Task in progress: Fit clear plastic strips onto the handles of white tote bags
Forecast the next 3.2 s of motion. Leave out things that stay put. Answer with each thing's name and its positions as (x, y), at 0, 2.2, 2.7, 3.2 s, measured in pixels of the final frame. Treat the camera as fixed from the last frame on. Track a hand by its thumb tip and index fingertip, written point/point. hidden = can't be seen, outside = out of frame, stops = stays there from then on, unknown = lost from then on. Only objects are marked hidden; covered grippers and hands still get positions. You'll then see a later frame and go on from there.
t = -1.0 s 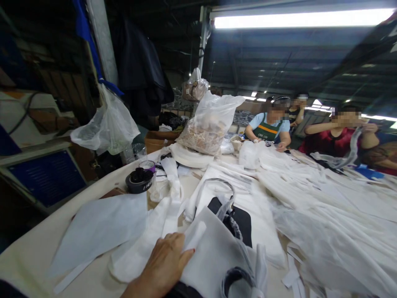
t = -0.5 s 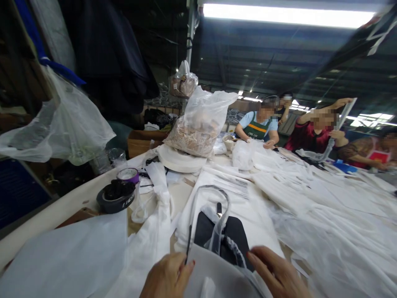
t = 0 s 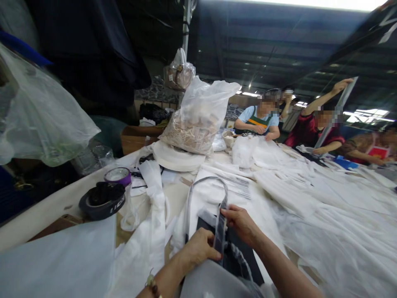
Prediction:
clear plastic handle sleeve: (224, 195) (218, 142) (225, 135) (269, 121)
left hand: (219, 260)/(220, 253) (228, 90)/(225, 100) (239, 58)/(236, 79) (328, 42)/(276, 99)

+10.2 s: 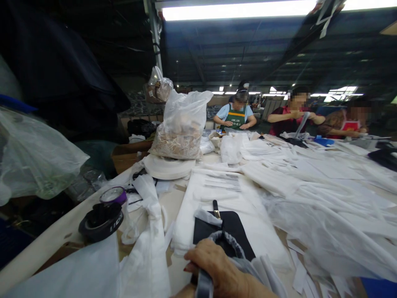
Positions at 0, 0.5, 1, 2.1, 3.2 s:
black tote bag with white wrapping: (238, 265) (239, 267) (238, 268) (237, 281) (230, 292)
clear plastic handle sleeve: (205, 281) (199, 293) (199, 290) (203, 266) outside
right hand: (185, 279)/(185, 270) (187, 288)/(184, 276) (192, 278)/(190, 277) outside/(209, 297) outside

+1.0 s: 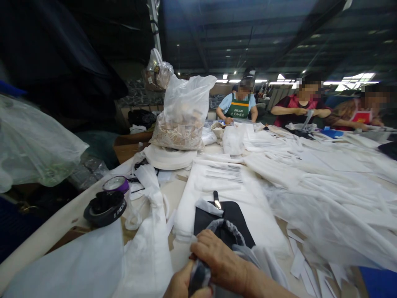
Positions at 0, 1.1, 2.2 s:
black tote bag with white wrapping: (239, 255) (237, 266) (230, 276)
clear plastic handle sleeve: (200, 273) (204, 252) (209, 282)
right hand: (193, 263)/(192, 261) (203, 283)/(210, 280) outside

